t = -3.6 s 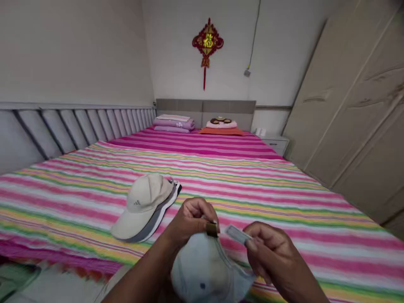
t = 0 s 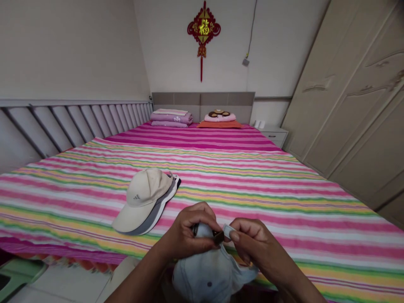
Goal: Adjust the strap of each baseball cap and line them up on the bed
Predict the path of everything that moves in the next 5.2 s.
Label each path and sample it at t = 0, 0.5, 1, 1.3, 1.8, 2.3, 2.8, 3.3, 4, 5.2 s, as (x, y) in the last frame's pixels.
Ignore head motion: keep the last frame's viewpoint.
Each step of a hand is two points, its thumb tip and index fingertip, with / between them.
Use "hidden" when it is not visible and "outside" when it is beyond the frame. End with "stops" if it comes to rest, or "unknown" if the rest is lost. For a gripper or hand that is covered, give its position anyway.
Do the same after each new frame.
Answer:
light blue baseball cap: (208, 271) (207, 270) (206, 269) (207, 270) (208, 269) (208, 269) (206, 269) (203, 269) (202, 277) (206, 280)
left hand: (218, 246)/(222, 231) (214, 235)/(214, 221) (215, 237)/(217, 222) (215, 239)/(217, 226) (216, 237)/(218, 224) (214, 235)/(219, 222) (212, 230)/(216, 218) (209, 231)/(211, 220) (214, 245)/(218, 228) (204, 237)/(206, 239)
right hand: (229, 229)/(232, 244) (225, 228)/(224, 241) (221, 226)/(225, 238) (221, 229)/(227, 241) (221, 226)/(223, 239) (219, 228)/(222, 234) (220, 224)/(223, 231) (218, 227)/(222, 240) (215, 237)/(221, 247) (211, 236)/(216, 242)

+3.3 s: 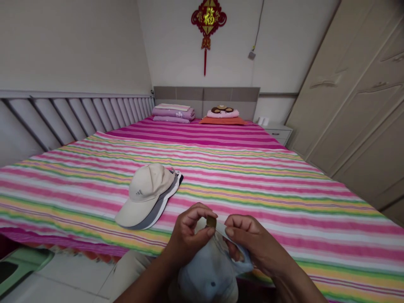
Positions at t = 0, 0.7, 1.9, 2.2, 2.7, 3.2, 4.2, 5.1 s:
light blue baseball cap: (208, 268) (207, 279) (212, 283) (203, 275) (219, 289) (227, 278) (236, 255) (238, 235)
left hand: (215, 230)/(216, 218) (220, 244)/(223, 226) (210, 235)/(211, 237) (199, 226)/(202, 229) (199, 217)/(202, 219) (209, 212)/(200, 215) (208, 211)/(214, 212) (205, 206)/(210, 207)
right hand: (224, 226)/(227, 239) (221, 236)/(227, 246) (217, 235)/(221, 240) (226, 235)/(215, 240) (282, 247)/(264, 253) (275, 238)/(246, 241) (265, 216)/(252, 224) (264, 201)/(255, 199)

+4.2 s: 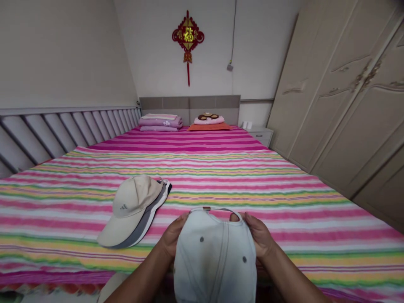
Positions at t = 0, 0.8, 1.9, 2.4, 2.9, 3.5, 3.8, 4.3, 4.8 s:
light blue baseball cap: (215, 258) (219, 238) (231, 238) (231, 231) (243, 222) (287, 188) (291, 196) (295, 198) (291, 201)
left hand: (192, 218)/(200, 218) (190, 213)/(196, 213) (202, 203)/(217, 205) (202, 199)/(217, 201) (208, 199)/(221, 200) (211, 219)/(218, 227) (211, 220)/(217, 227) (212, 221)/(217, 228) (177, 223)/(177, 224)
right hand: (244, 215)/(235, 225) (245, 201)/(237, 201) (253, 210)/(241, 208) (270, 250)/(247, 244) (278, 245)/(271, 236) (310, 208)/(306, 198) (312, 215)/(308, 206) (317, 222)/(319, 217) (253, 252)/(255, 257)

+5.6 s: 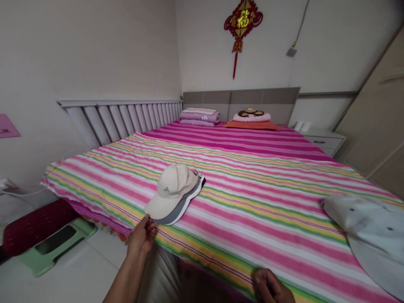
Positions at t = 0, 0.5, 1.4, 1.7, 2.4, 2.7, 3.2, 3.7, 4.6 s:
beige baseball cap: (170, 189) (171, 180) (235, 222) (246, 237) (267, 287) (266, 293) (250, 300) outside outside
left hand: (149, 215)/(148, 217) (153, 198)/(152, 196) (219, 271)/(222, 248) (208, 242)/(213, 239) (222, 243)/(228, 236) (229, 240)/(233, 239) (237, 238)/(238, 236) (254, 246)/(254, 245) (253, 250)/(252, 232)

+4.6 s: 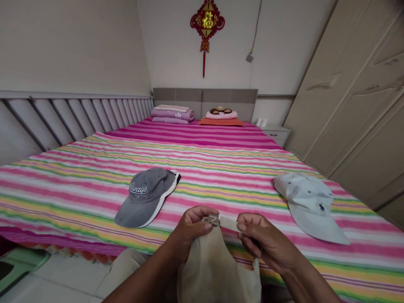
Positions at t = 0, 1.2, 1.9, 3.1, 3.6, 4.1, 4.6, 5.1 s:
beige baseball cap: (215, 269) (215, 271) (217, 272) (216, 274) (215, 277) (216, 280) (214, 283) (212, 285)
left hand: (215, 227)/(216, 214) (218, 231)/(220, 217) (220, 230)/(219, 218) (217, 231)/(216, 219) (220, 239)/(221, 226) (220, 241)/(220, 227) (213, 224)/(219, 225) (215, 233)/(214, 238)
right hand: (236, 222)/(244, 236) (229, 224)/(235, 235) (227, 221)/(232, 229) (230, 218)/(229, 232) (226, 228)/(230, 236) (226, 232)/(228, 236) stops

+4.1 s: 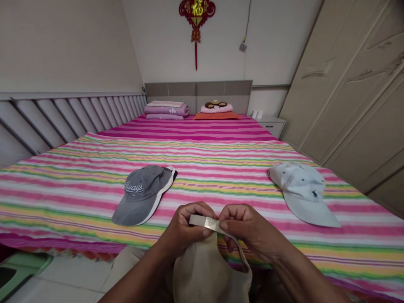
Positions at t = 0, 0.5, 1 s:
left hand: (212, 234)/(213, 220) (205, 217)/(212, 217) (208, 226)/(208, 231)

